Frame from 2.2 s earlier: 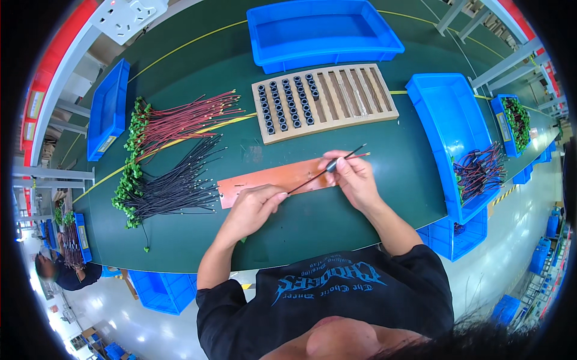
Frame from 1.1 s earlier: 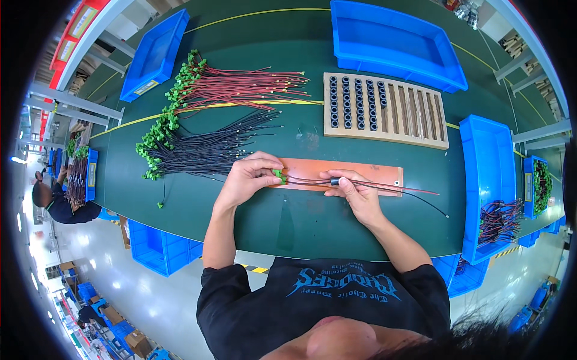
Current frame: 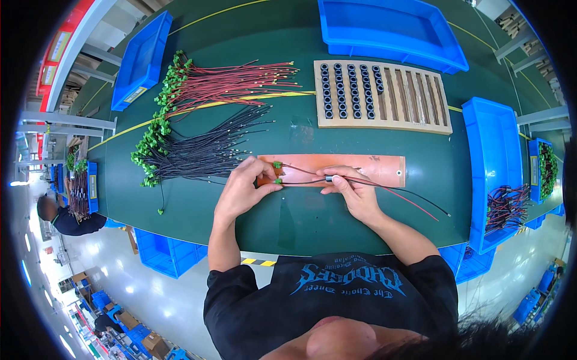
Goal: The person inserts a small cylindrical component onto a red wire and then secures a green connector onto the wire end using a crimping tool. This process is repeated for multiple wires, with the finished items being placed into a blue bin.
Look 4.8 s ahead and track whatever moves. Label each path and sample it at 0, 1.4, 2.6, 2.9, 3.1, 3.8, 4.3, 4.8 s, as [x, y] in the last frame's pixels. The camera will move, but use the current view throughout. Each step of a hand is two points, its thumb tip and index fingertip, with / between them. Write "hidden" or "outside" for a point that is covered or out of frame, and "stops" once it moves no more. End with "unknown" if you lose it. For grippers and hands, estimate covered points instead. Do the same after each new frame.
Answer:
red and black wire pair with green connectors: [353, 180] [351, 178] [331, 167] [330, 174] [342, 154] [344, 152] [345, 162] [346, 161]
black cylindrical ferrite core: [329, 179] [331, 175] [333, 176] [340, 184] [353, 161] stops
left hand: [277, 188]/[271, 174] [275, 176]/[276, 161] [324, 152]/[329, 146] [323, 148]/[326, 144] [323, 147]/[323, 143] [326, 148]/[326, 144] [331, 165]/[333, 164] [340, 169]/[337, 166]
right hand: [335, 178]/[323, 171] [329, 179]/[322, 171] [322, 185]/[323, 173] [336, 187]/[337, 176] [349, 166]/[353, 159] [356, 154]/[358, 153] [355, 155]/[358, 151] [353, 160]/[356, 141]

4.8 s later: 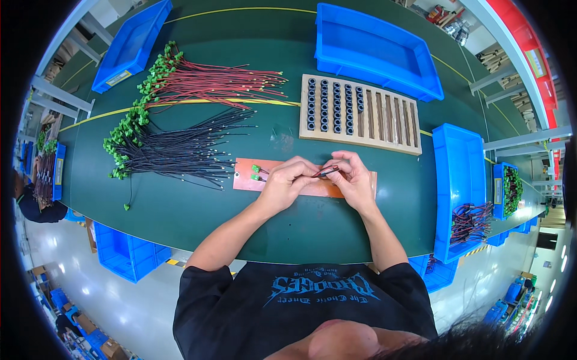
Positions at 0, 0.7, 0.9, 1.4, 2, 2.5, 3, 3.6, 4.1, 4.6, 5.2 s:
red and black wire pair with green connectors: [321, 173] [312, 178] [321, 179] [335, 176] [335, 177] [333, 178] [327, 181] [326, 181] [326, 181] [326, 181] [347, 179]
black cylindrical ferrite core: [327, 170] [317, 178] [318, 182] [332, 177] [331, 180] [326, 181] [320, 183] stops
left hand: [315, 179]/[312, 176] [318, 186]/[311, 172] [317, 188]/[312, 173] [330, 179]/[331, 178] [325, 181]/[326, 180] [325, 182]/[325, 181] [312, 186]/[318, 175] [317, 192]/[316, 180] [317, 187]/[314, 181] [318, 185]/[324, 170] [342, 185]/[348, 173]
right hand: [328, 172]/[332, 155] [329, 174]/[327, 170] [355, 166]/[349, 165] [349, 174]/[344, 171] [346, 173]/[338, 177] [340, 176]/[336, 178] [341, 177]/[343, 178] [342, 178]/[348, 182] [351, 180]/[356, 185] [356, 181]/[362, 188] [358, 180]/[364, 187]

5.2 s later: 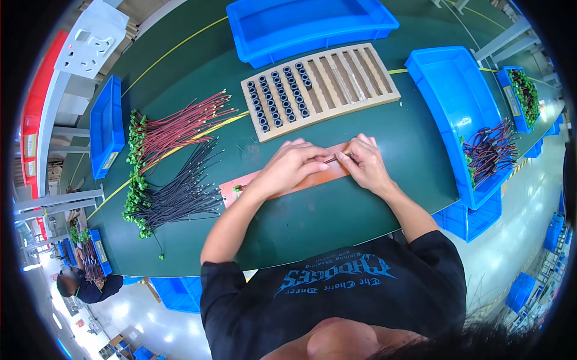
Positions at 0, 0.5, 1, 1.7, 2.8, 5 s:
red and black wire pair with green connectors: [326, 161] [306, 172] [302, 174] [292, 176] [469, 159] hidden
black cylindrical ferrite core: [301, 173] [301, 172] [302, 174] hidden [493, 138] hidden
black cylindrical ferrite core: [309, 87] [309, 87] [309, 87] [309, 87] [309, 87] [317, 77]
left hand: [322, 170]/[325, 155] [332, 162]/[331, 160] [291, 179]/[286, 175] [290, 179]/[290, 178] [307, 219]/[310, 217] [142, 216]/[141, 208]
right hand: [340, 156]/[349, 160] [336, 154]/[346, 159] [335, 166]/[340, 140] [301, 182]/[311, 166] [493, 146]/[480, 118] [324, 78]/[327, 73]

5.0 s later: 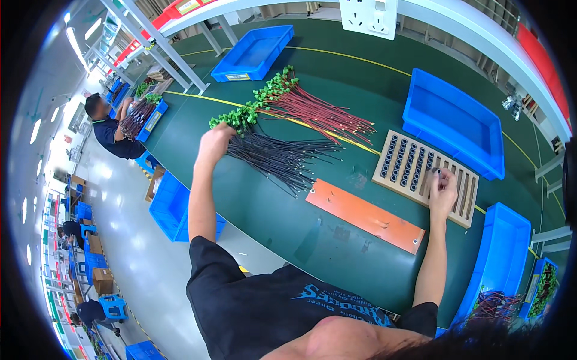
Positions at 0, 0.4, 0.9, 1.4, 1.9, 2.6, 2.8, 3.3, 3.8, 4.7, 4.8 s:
black wire with green connector: hidden hidden hidden hidden hidden [344, 224] [354, 225] [360, 222] [360, 222] [354, 230] [363, 223]
red wire with green connector: hidden hidden [313, 105] [262, 42] [334, 117] [374, 226] [363, 227] [362, 222] [362, 222] [354, 230] [363, 224]
black cylindrical ferrite core: [435, 171] [432, 172] [433, 172] hidden hidden [387, 227] [392, 227] [405, 225] [418, 223] [380, 234] [378, 232]
left hand: [227, 137]/[233, 131] [271, 99]/[272, 95] [305, 99]/[305, 98] [260, 69]/[263, 68] [276, 82]/[283, 77] [341, 224]/[344, 215] [353, 232]/[355, 227] [362, 227]/[363, 234] [363, 225]/[362, 233] [361, 235]/[362, 237] [352, 228]/[354, 227]
right hand: [436, 175]/[440, 173] [435, 174]/[436, 170] [436, 174]/[437, 168] [438, 172]/[438, 168] [429, 180]/[430, 175] [379, 223]/[363, 223] [409, 221]/[392, 217] [389, 226]/[379, 216] [414, 219]/[412, 202] [386, 237]/[376, 230] [404, 234]/[393, 228]

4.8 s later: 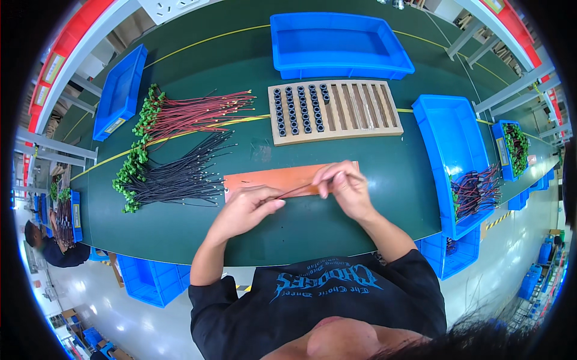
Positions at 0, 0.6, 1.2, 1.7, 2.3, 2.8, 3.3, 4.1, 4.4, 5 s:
black wire with green connector: [288, 193] [326, 194] [309, 186] [312, 186] [311, 196] [312, 188] [310, 189] [285, 181] [271, 170] [274, 170]
red wire with green connector: [288, 194] [330, 195] [313, 187] [316, 188] [314, 196] [313, 190] [314, 193] [297, 168] [290, 172] [273, 167]
black cylindrical ferrite core: [303, 197] [289, 193] [295, 185] [298, 184] [289, 191] [293, 186] [292, 187] [288, 183] stops
left hand: [282, 203]/[284, 200] [255, 207]/[256, 198] [231, 191]/[232, 178] [242, 187]/[234, 165] [245, 187]/[242, 167] [245, 211]/[243, 201] [244, 194]/[239, 188] [276, 200]/[288, 183] [218, 159]/[219, 141] [250, 169]/[254, 148]
right hand: [334, 180]/[320, 180] [284, 196]/[277, 193] [289, 188]/[282, 185] [291, 186]/[285, 181] [283, 193]/[276, 189] [286, 188]/[279, 186] [286, 190]/[279, 187] [278, 188]/[276, 179] stops

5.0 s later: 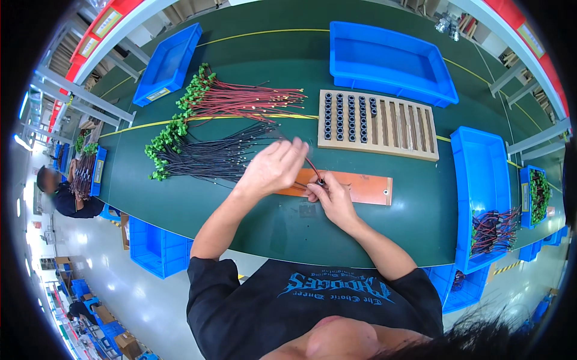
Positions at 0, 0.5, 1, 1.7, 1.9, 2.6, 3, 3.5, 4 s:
black wire with green connector: [314, 169] [325, 168] [336, 160] [340, 166] [339, 165] [342, 171] [344, 176] [344, 177] [345, 181]
red wire with green connector: [313, 166] [326, 168] [336, 159] [337, 169] [337, 169] [342, 173] [344, 177] [344, 178] [346, 183]
black cylindrical ferrite core: [321, 182] [322, 185] [349, 174] [346, 171] [345, 173] [346, 173] stops
left hand: [291, 163]/[300, 144] [313, 154]/[316, 148] [317, 157]/[318, 154] [327, 170]/[323, 166] [325, 169]/[321, 166] [326, 176]/[322, 175] [330, 185]/[324, 184] stops
right hand: [311, 185]/[312, 182] [312, 187]/[313, 183] [342, 177]/[343, 170] [351, 170]/[353, 168] [350, 170]/[355, 168] [353, 170]/[356, 167] stops

